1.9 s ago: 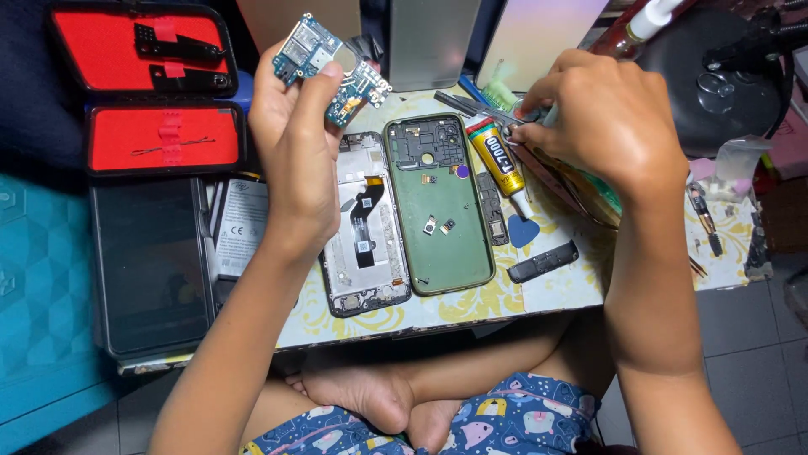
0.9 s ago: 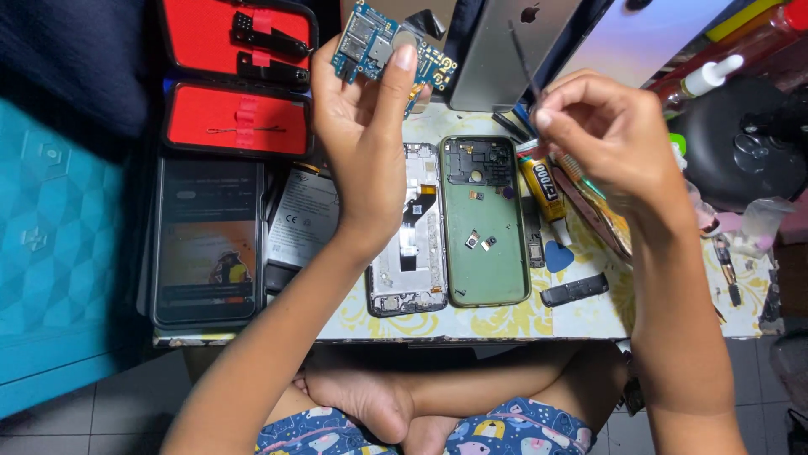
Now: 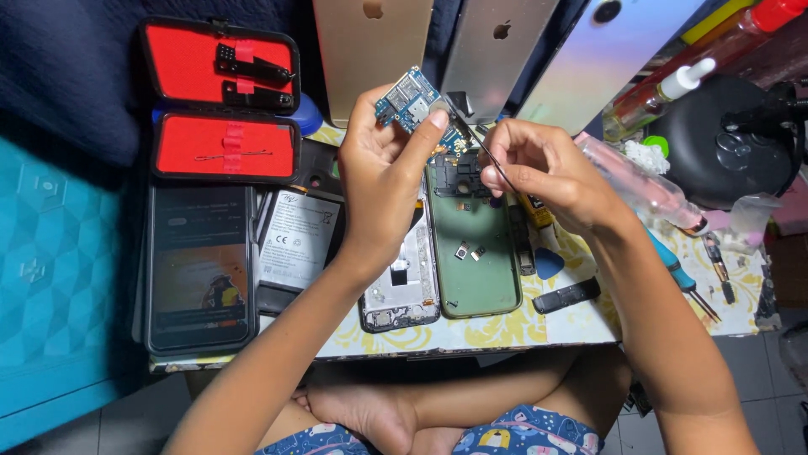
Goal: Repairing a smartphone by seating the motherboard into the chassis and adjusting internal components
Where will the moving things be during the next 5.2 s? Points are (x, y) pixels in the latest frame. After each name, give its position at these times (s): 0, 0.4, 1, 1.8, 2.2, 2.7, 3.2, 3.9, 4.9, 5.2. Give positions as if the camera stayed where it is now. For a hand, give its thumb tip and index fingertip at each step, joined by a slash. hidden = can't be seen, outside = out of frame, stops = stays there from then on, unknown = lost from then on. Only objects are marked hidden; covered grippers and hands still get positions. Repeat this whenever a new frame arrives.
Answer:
blue smartphone motherboard: (420, 110) (423, 111) (427, 112) (427, 113) (427, 112) (423, 121) (411, 115) (447, 131) (463, 152) (465, 152)
small black scissors: (478, 143) (480, 146) (482, 150) (482, 150) (482, 148) (512, 107) (531, 147) hidden hidden hidden
left hand: (439, 116)/(414, 95) (444, 119)/(421, 99) (450, 122)/(424, 98) (453, 123)/(427, 97) (452, 123)/(427, 97) (436, 121)/(422, 94) (441, 116)/(408, 94) (443, 109)/(448, 81) (472, 132)/(475, 89) (472, 126)/(481, 91)
right hand: (494, 170)/(504, 171) (489, 168)/(508, 172) (478, 183)/(514, 181) (476, 186)/(518, 182) (480, 182)/(523, 187) (497, 138)/(527, 155) (543, 169)/(563, 156) (558, 166)/(552, 156) (484, 147)/(481, 148) (495, 145)/(483, 146)

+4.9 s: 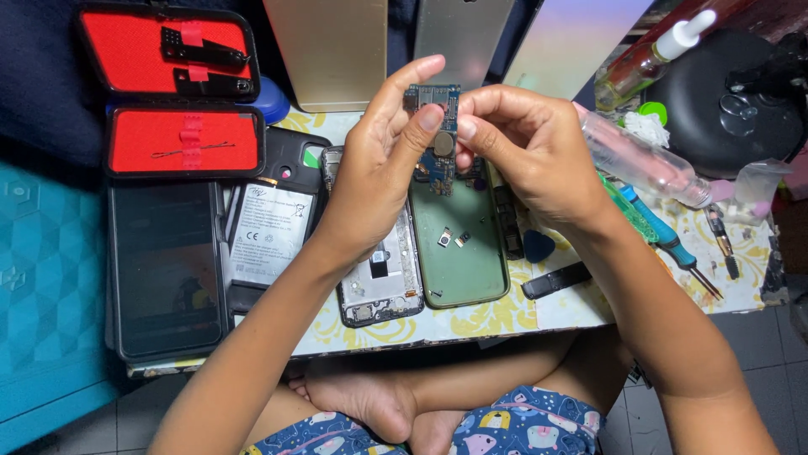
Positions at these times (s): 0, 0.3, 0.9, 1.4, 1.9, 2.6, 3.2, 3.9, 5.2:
blue smartphone motherboard: (433, 133) (434, 133) (438, 136) (437, 137) (442, 143) (439, 164) (440, 126) (437, 132) (433, 107)
yellow T-7000 glue tube: (514, 171) (514, 171) (514, 171) (514, 171) (514, 171) (514, 171) (514, 171) (514, 171) (511, 135)
left hand: (436, 111)/(442, 60) (434, 104)/(449, 63) (440, 108)/(457, 71) (438, 108)/(456, 72) (445, 114)/(471, 88) (454, 119)/(483, 102) (446, 119)/(442, 59) (446, 124)/(443, 69) (449, 128)/(471, 118)
right hand: (456, 126)/(454, 127) (465, 124)/(455, 125) (461, 130)/(458, 130) (457, 127)/(459, 130) (466, 122)/(467, 139) (464, 140)/(459, 140) (485, 96)/(479, 92) (483, 95)/(478, 104) (536, 141)/(487, 119)

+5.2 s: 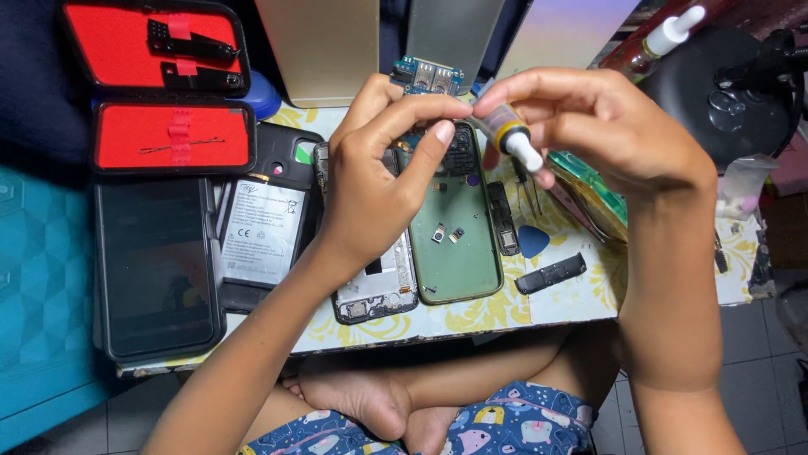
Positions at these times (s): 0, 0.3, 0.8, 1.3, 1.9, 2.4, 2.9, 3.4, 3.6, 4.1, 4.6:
blue smartphone motherboard: (427, 101) (416, 115) (404, 102) (429, 114) (397, 104) (380, 81) (370, 82) (390, 99) (367, 100) (372, 71) (365, 68)
small black scissors: hidden hidden hidden hidden (501, 126) (514, 125) (520, 125) (464, 121) (478, 107) (444, 126) (437, 117)
yellow T-7000 glue tube: (505, 129) (493, 96) (486, 98) (512, 81) (528, 92) (520, 197) stops
left hand: (442, 122)/(465, 112) (418, 111)/(425, 76) (410, 120)/(401, 97) (459, 138)/(439, 93) (421, 109)/(405, 75) (403, 90)/(337, 33) (384, 96)/(412, 79) (427, 103)/(431, 107) (407, 95)/(408, 92) (390, 80)/(348, 26) (385, 85)/(340, 32)
right hand: (529, 136)/(480, 114) (497, 125)/(486, 100) (487, 126)/(482, 103) (507, 104)/(499, 84) (516, 114)/(545, 103) (546, 135)/(553, 132) (547, 140)/(563, 135) (463, 130)/(485, 117) (466, 119)/(504, 91) (426, 167)/(479, 147) (446, 162)/(479, 146)

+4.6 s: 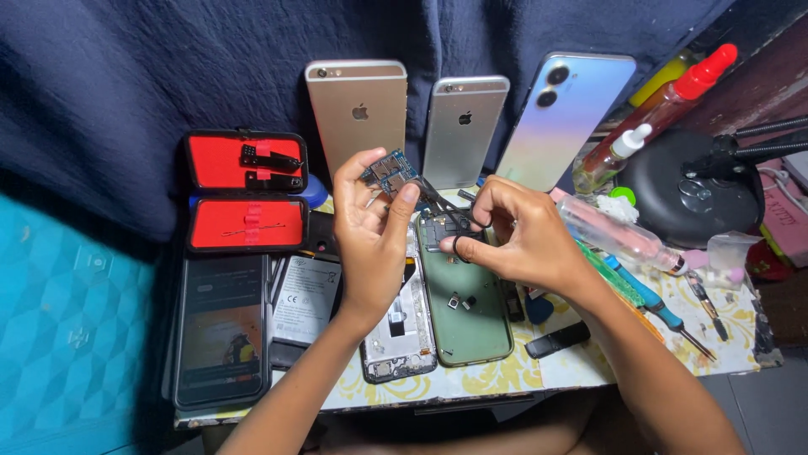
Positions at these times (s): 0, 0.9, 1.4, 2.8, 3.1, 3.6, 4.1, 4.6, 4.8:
blue smartphone motherboard: (394, 177) (394, 184) (398, 189) (399, 201) (376, 194) (376, 198) (404, 192) (445, 204) (445, 201)
small black scissors: (447, 209) (450, 216) (450, 219) (526, 227) (517, 225) hidden hidden hidden hidden
left hand: (408, 188)/(377, 154) (412, 189)/(376, 162) (417, 193)/(381, 166) (421, 194)/(403, 169) (397, 188)/(378, 167) (400, 193)/(376, 174) (415, 198)/(377, 149) (444, 206)/(443, 191) (442, 205)/(442, 185)
right hand: (455, 242)/(481, 230) (450, 241)/(483, 235) (448, 243)/(480, 237) (550, 236)/(556, 234) (547, 228)/(543, 241) (464, 254)/(462, 230) (460, 257)/(453, 225) (456, 221)/(459, 223) (455, 224)/(455, 220)

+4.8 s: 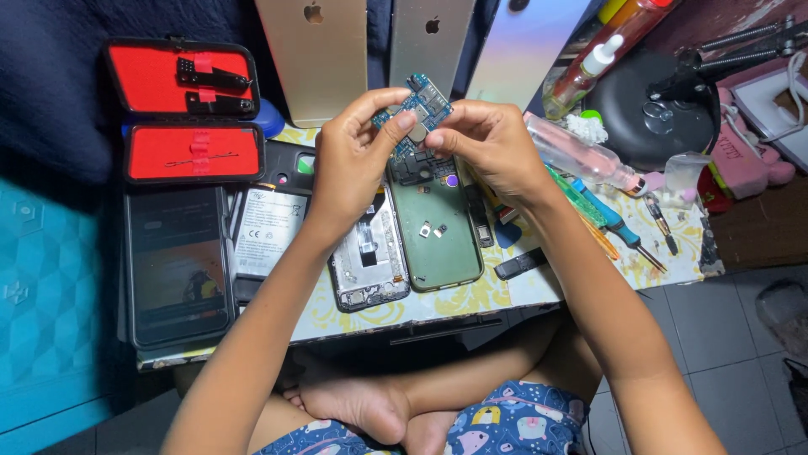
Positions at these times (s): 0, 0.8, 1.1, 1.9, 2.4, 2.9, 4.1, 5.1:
blue smartphone motherboard: (414, 114) (418, 121) (420, 125) (433, 113) (441, 100) (375, 77) (371, 83) (371, 84)
left hand: (411, 115)/(411, 96) (424, 133)/(421, 114) (423, 132)/(423, 115) (373, 87)/(365, 101) (409, 105)/(411, 98) (370, 85)/(368, 88) stops
right hand: (426, 139)/(426, 136) (434, 120)/(436, 80) (441, 113)/(440, 121) (463, 89)/(456, 102) (465, 88)/(469, 79) (469, 134)/(465, 119) (462, 179)/(428, 204) (446, 180)/(438, 185)

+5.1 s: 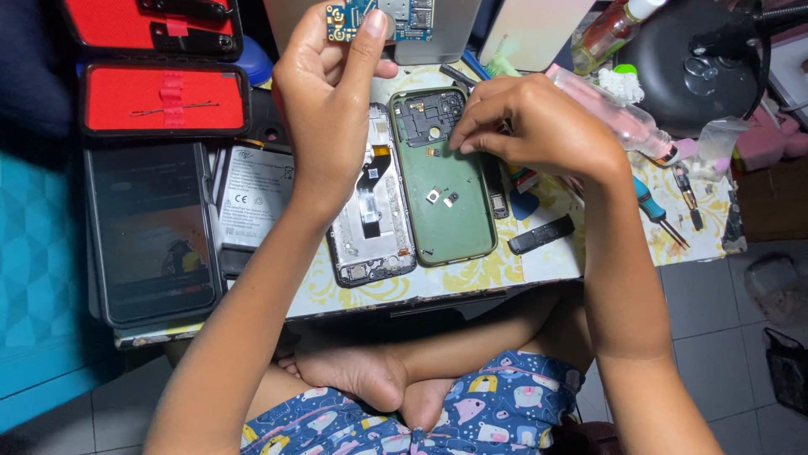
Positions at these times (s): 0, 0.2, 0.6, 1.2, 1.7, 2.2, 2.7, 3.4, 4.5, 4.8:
blue smartphone motherboard: (381, 18) (382, 17) (385, 7) (384, 11) (384, 7) (385, 10) (418, 32) (434, 41) (435, 53) (434, 54)
tiny copper and black flex component: (434, 152) (434, 152) (434, 152) (434, 152) (437, 155) (462, 38) (481, 26) (477, 23) stops
left hand: (374, 18)/(375, 16) (375, 17)/(374, 16) (376, 19)/(372, 23) (377, 20)/(368, 15) (378, 20)/(379, 25) (375, 23)/(378, 25) (412, 45)/(408, 42) (440, 74)/(427, 48) (379, 36)/(418, 56) (377, 35)/(419, 58)
right hand: (461, 144)/(452, 150) (469, 144)/(449, 153) (450, 161)/(437, 155) (490, 451)/(438, 415) (438, 168)/(433, 152) (477, 19)/(479, 27) (486, 26)/(484, 15) (475, 38)/(474, 39) (479, 31)/(474, 43) (478, 31)/(473, 45)

